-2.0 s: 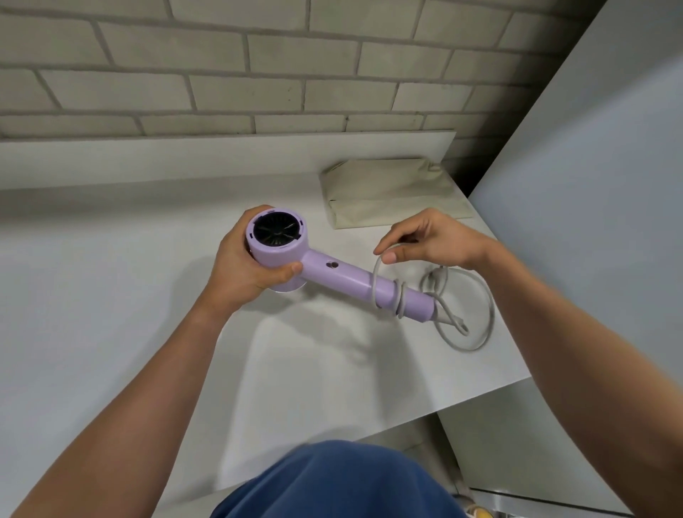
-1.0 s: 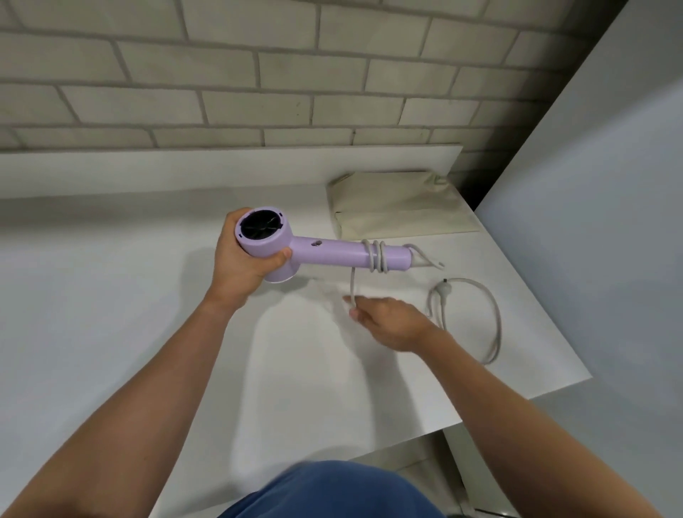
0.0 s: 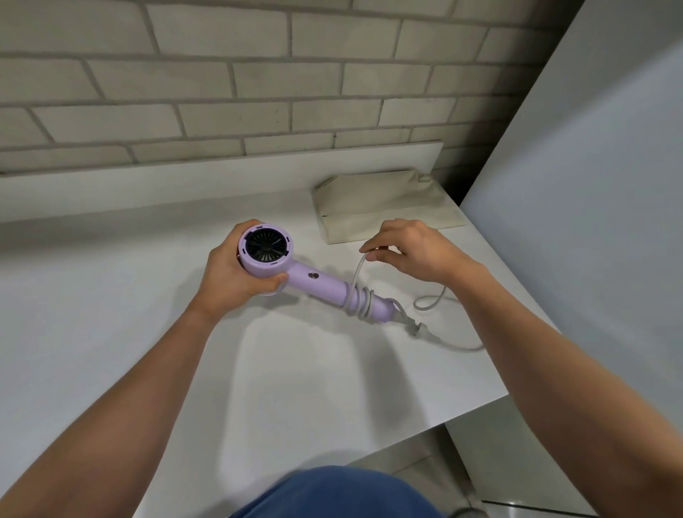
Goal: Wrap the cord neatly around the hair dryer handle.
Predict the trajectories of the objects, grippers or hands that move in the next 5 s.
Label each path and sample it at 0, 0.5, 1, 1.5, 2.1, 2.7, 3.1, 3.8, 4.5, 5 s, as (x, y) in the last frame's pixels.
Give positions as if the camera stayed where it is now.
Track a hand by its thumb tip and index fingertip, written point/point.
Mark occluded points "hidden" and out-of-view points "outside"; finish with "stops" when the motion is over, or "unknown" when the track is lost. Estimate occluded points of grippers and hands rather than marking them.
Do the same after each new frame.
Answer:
purple hair dryer with cord: (304, 278) (286, 251) (274, 248) (291, 276) (282, 263) (280, 255) (298, 276) (297, 268) (284, 267) (300, 296)
left hand: (283, 281)/(266, 232) (265, 254)/(238, 206) (260, 250)/(224, 217) (272, 277)/(251, 230) (261, 266)/(234, 220) (267, 255)/(235, 220) (280, 277)/(256, 230) (274, 269)/(244, 221) (271, 272)/(244, 232) (279, 297)/(261, 244)
right hand: (369, 252)/(362, 249) (353, 287)/(350, 274) (349, 295)/(336, 295) (363, 237)/(360, 239) (360, 262)/(348, 245) (356, 286)/(344, 286) (369, 220)/(365, 223) (361, 258)/(356, 262) (354, 261)/(347, 266) (360, 230)/(355, 218)

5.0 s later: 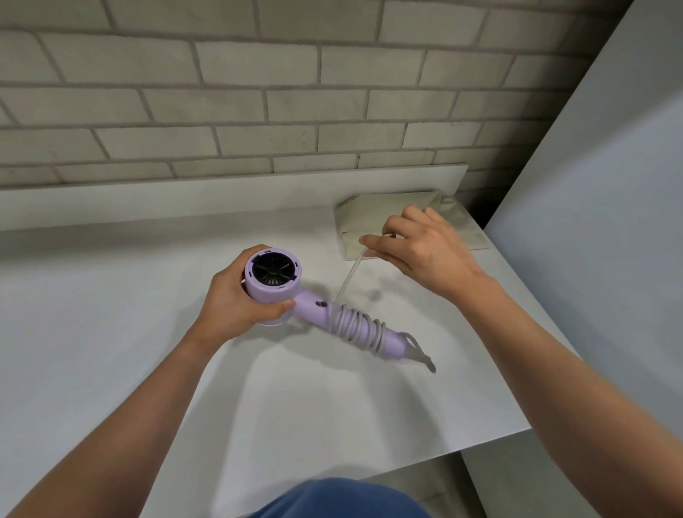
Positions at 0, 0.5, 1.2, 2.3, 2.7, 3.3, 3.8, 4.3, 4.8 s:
purple hair dryer with cord: (311, 308) (324, 291) (310, 277) (316, 283) (311, 274) (313, 280) (327, 290) (317, 297) (336, 293)
left hand: (290, 308)/(277, 256) (304, 288)/(283, 241) (299, 278)/(274, 239) (296, 281)/(275, 234) (300, 270)/(271, 234) (325, 283)/(293, 244) (323, 286)/(307, 243) (327, 282)/(297, 258) (315, 196)/(309, 224)
right hand: (371, 247)/(368, 236) (367, 297)/(366, 268) (358, 323)/(348, 322) (366, 319)/(356, 335) (340, 335)/(327, 324) (333, 287)/(330, 276) (340, 274)/(350, 276) (323, 342)/(336, 287) (325, 315)/(338, 306)

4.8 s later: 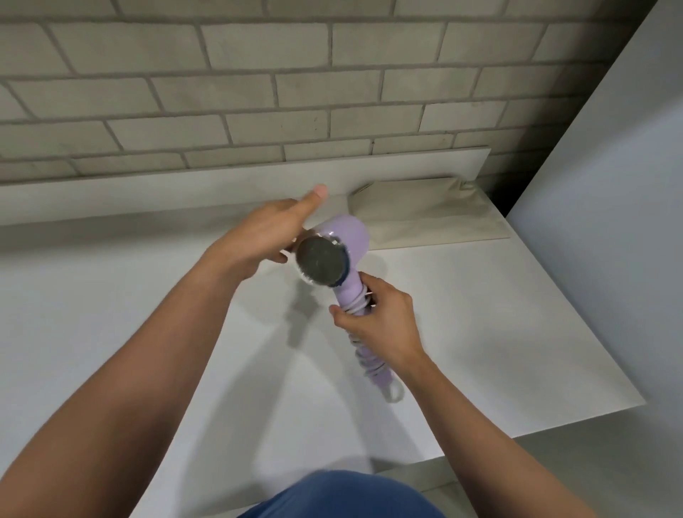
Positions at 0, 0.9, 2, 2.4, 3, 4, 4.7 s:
purple hair dryer with cord: (347, 286) (329, 308) stops
left hand: (324, 187)/(319, 215) (308, 333)/(316, 323) (303, 340)/(309, 322) (304, 340)/(309, 324) (304, 338)/(310, 326) (306, 337)/(310, 325) (304, 342)/(302, 318)
right hand: (336, 309)/(350, 300) (315, 322)/(318, 321) (316, 332)/(324, 315) (314, 334)/(331, 314) (329, 328)/(325, 328) (331, 331)/(338, 346) (320, 338)/(335, 317)

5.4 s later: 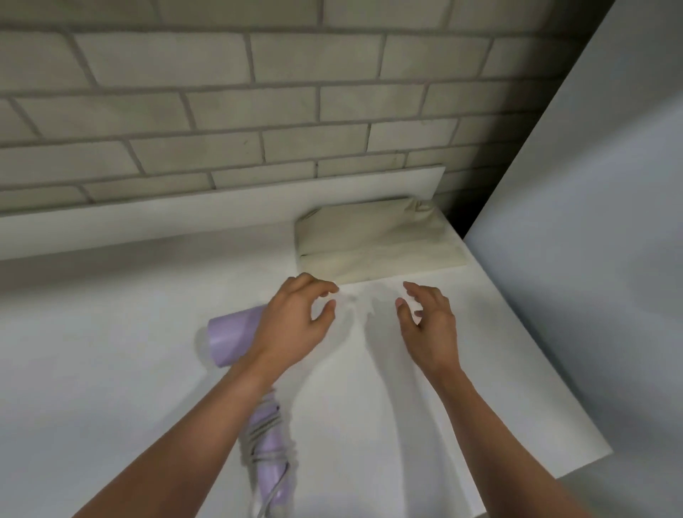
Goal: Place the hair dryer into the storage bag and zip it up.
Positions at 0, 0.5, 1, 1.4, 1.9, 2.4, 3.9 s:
beige zippered storage bag: (377, 240) (376, 247) (393, 260) (413, 339) (402, 375) (395, 405) (394, 373)
left hand: (330, 303)/(335, 292) (320, 274)/(311, 263) (328, 295)/(327, 288) (331, 388)/(330, 370) (314, 454)/(318, 442) (293, 465)/(305, 461) (302, 421)/(308, 421)
right hand: (402, 301)/(404, 285) (401, 262)/(394, 239) (454, 304)/(449, 294) (483, 417)/(474, 405) (464, 474)/(454, 451) (293, 473)/(312, 479) (497, 463)/(487, 462)

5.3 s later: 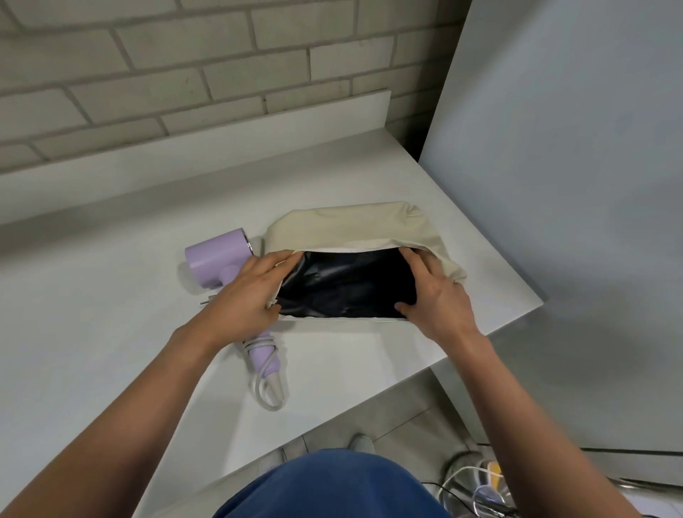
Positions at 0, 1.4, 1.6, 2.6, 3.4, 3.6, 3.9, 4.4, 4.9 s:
purple hair dryer with cord: (236, 286) (239, 300) (242, 300) (318, 331) (361, 272) (351, 281) (336, 297) (328, 301) (302, 298)
beige zippered storage bag: (357, 254) (344, 251) (344, 250) (331, 240) (312, 256) (319, 255) (319, 258) (321, 261) (317, 257)
left hand: (274, 303)/(297, 250) (278, 270)/(292, 223) (281, 269)/(295, 220) (264, 263)/(279, 204) (264, 335)/(271, 274) (272, 346)/(281, 283) (275, 344)/(279, 280) (275, 345)/(275, 280) (263, 347)/(276, 282)
right hand: (397, 304)/(406, 248) (229, 302)/(240, 295) (235, 303)/(247, 295) (323, 342)/(324, 350) (359, 261)/(354, 276) (360, 265)/(354, 283) (357, 279)/(352, 294) (329, 339)/(325, 297) (303, 310)/(312, 294)

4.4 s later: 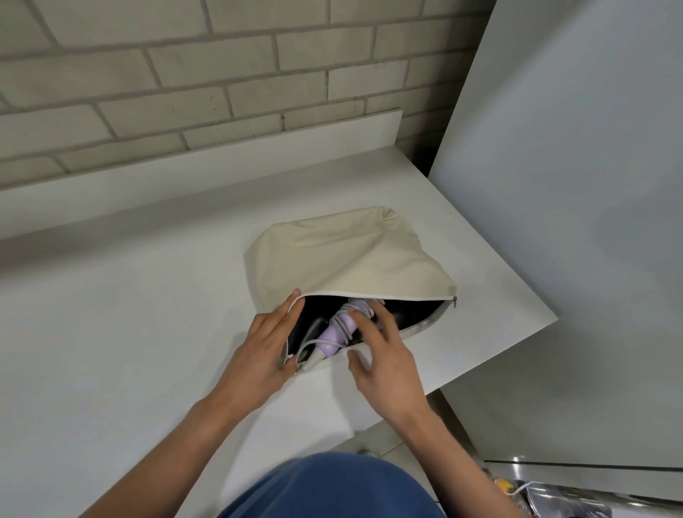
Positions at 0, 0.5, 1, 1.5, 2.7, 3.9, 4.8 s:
purple hair dryer with cord: (351, 315) (323, 312) hidden hidden hidden hidden hidden
beige zippered storage bag: (345, 276) (342, 271) (338, 268) (331, 262) (324, 267) (342, 287) (348, 297)
left hand: (297, 359)/(301, 294) (287, 361)/(303, 296) (299, 353)/(315, 284) (256, 334)/(269, 272) (217, 337)/(257, 304) (436, 353)/(429, 355) (370, 359)/(377, 364)
right hand: (353, 353)/(349, 311) (325, 323)/(333, 308) (322, 323)/(323, 303) (344, 297)/(350, 287) (437, 312)/(425, 298) (436, 341)/(430, 331) (386, 369)/(385, 343)

